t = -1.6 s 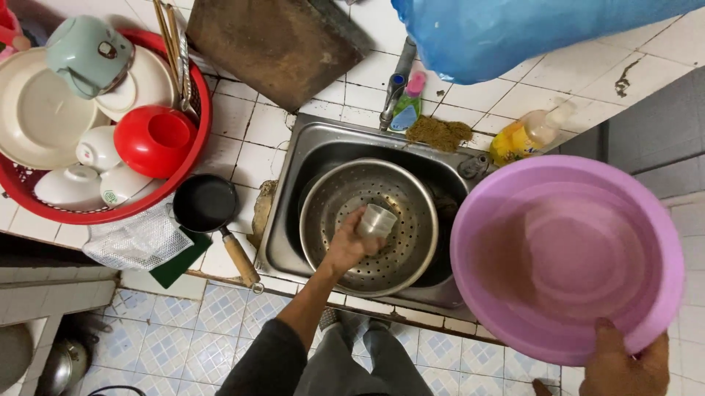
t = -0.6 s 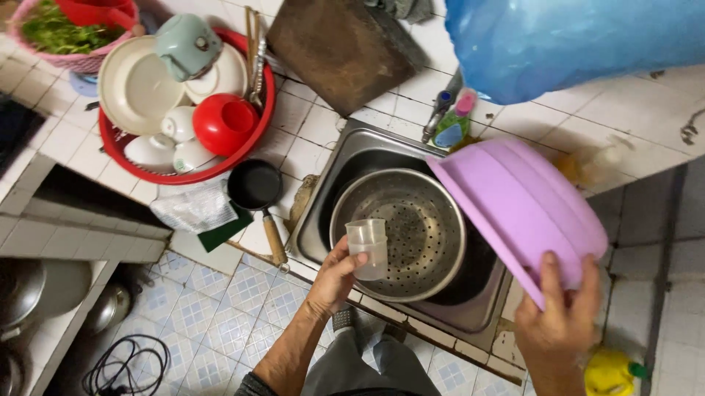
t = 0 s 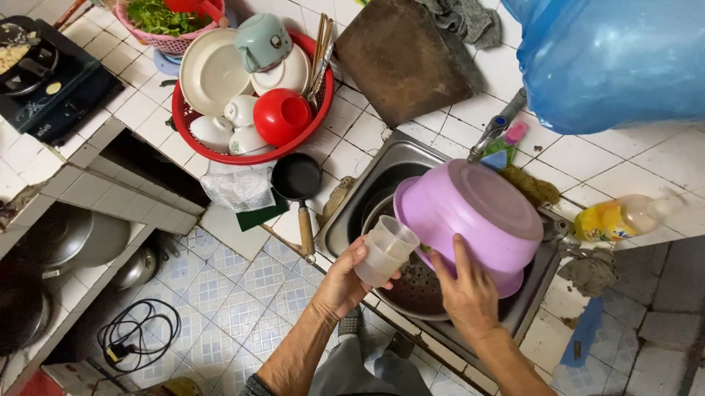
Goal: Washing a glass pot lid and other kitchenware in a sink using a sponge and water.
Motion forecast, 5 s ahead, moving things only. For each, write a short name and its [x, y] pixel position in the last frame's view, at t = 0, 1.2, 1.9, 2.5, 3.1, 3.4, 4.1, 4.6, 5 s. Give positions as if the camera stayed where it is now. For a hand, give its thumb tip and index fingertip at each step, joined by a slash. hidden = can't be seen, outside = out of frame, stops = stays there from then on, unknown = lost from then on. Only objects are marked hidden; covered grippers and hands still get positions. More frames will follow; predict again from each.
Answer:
translucent plastic cup: [378, 262] [410, 264] [396, 293] [223, 321] [149, 306] [55, 323] outside outside outside
translucent plastic cup: [392, 241] [482, 265] [422, 281] [233, 311] [149, 296] [54, 314] outside outside outside
left hand: [365, 251]/[387, 238] [390, 270]/[412, 243] [380, 275]/[406, 271] [170, 342]/[213, 306] outside/[77, 338] [27, 389]/[54, 378] outside outside outside
right hand: [441, 271]/[436, 251] [493, 298]/[513, 232] [414, 306]/[420, 250] [251, 323]/[237, 277] [199, 275]/[185, 255] [83, 328]/[24, 312] outside outside outside

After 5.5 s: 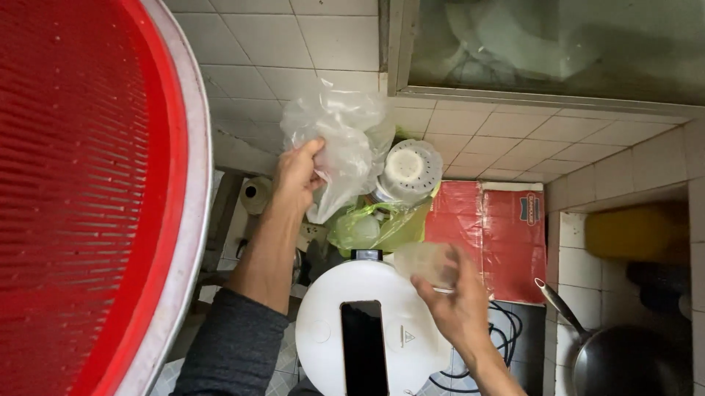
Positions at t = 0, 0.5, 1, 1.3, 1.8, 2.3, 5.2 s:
translucent plastic cup: [437, 267] [384, 199] hidden hidden hidden hidden hidden
clear plastic bag: [336, 143] [341, 153] [353, 178] [353, 178] [353, 178] [364, 169] hidden
left hand: [324, 143]/[322, 147] [327, 148]/[322, 161] [289, 238]/[293, 243] [333, 262]/[332, 259] [350, 252]/[341, 245] [343, 245]/[341, 244] outside
right hand: [414, 279]/[449, 244] [367, 215]/[394, 180] [382, 235]/[386, 226] [383, 238]/[385, 233] [379, 229]/[387, 204] [400, 196]/[401, 186] unknown

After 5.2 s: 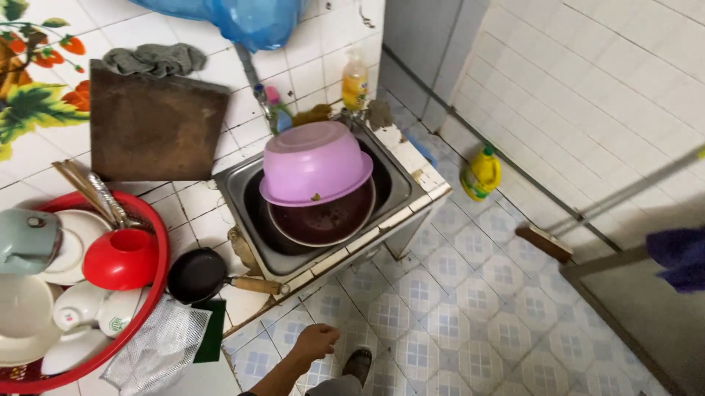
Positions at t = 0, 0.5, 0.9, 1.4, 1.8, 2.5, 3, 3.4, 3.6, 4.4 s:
purple plastic basin: [315, 165] [315, 165] [315, 165] [315, 165] [319, 163] [381, 126] [436, 132] [444, 153] [416, 165] [422, 157]
perforated metal steamer tray: [322, 209] [322, 209] [322, 209] [322, 209] [322, 209] [324, 192] [327, 171] [391, 144] [412, 149] [424, 159]
left hand: [339, 330]/[337, 335] [327, 213]/[321, 220] [321, 194]/[308, 202] [308, 182]/[305, 193] [255, 213]/[256, 218] [287, 206]/[285, 221] [289, 199]/[288, 197] [346, 164]/[344, 165] [366, 160]/[364, 165] [385, 151]/[379, 165]

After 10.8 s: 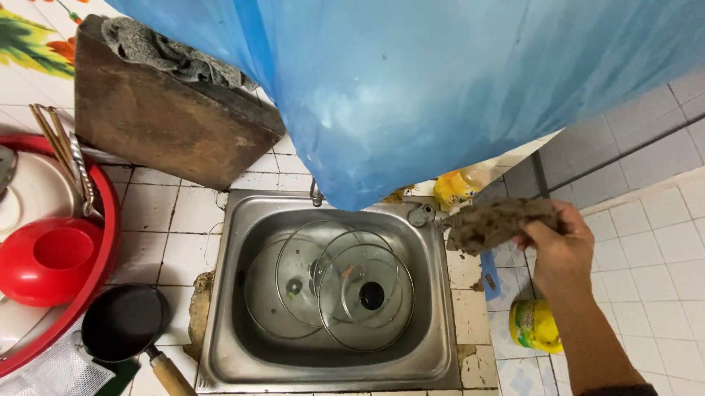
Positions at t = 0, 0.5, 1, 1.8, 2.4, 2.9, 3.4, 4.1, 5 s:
grey-brown rag: [498, 223] [455, 219] [464, 234] stops
yellow-brown scrubbing sponge: [394, 196] [379, 192] [366, 189] [349, 304] [356, 191] [354, 183] [350, 188] [347, 186] [315, 232]
right hand: [520, 225]/[531, 208] [439, 214]/[453, 197] [373, 200]/[371, 187] [362, 254]/[357, 229] [359, 191]/[341, 140] [365, 171]/[344, 145] [373, 170]/[343, 148] [375, 175]/[339, 153] [299, 184]/[315, 151]

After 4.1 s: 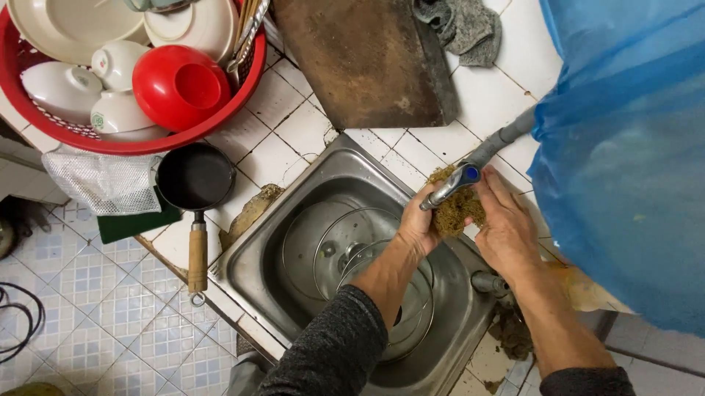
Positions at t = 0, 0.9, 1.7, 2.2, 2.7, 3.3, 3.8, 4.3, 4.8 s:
yellow-brown scrubbing sponge: [454, 206] [398, 223] [397, 226] [386, 274] hidden hidden [383, 331] [369, 334] [375, 327]
chrome faucet handle with blue cap: [466, 176] [463, 175] [453, 183] [461, 179] stops
left hand: [444, 176]/[456, 185] [386, 191]/[409, 205] [388, 197]/[402, 206] [392, 246]/[406, 245] [370, 265]/[389, 273] [368, 279]/[394, 290] [385, 301]/[382, 302] [355, 309]/[377, 330] [378, 325]/[368, 322]
right hand: [487, 215]/[473, 172] [432, 176]/[467, 157] [434, 210]/[451, 158] [389, 251]/[391, 234] [374, 280]/[379, 258] [344, 343]/[361, 303] [386, 353]/[401, 319] [381, 342]/[386, 307] [370, 364]/[393, 316]

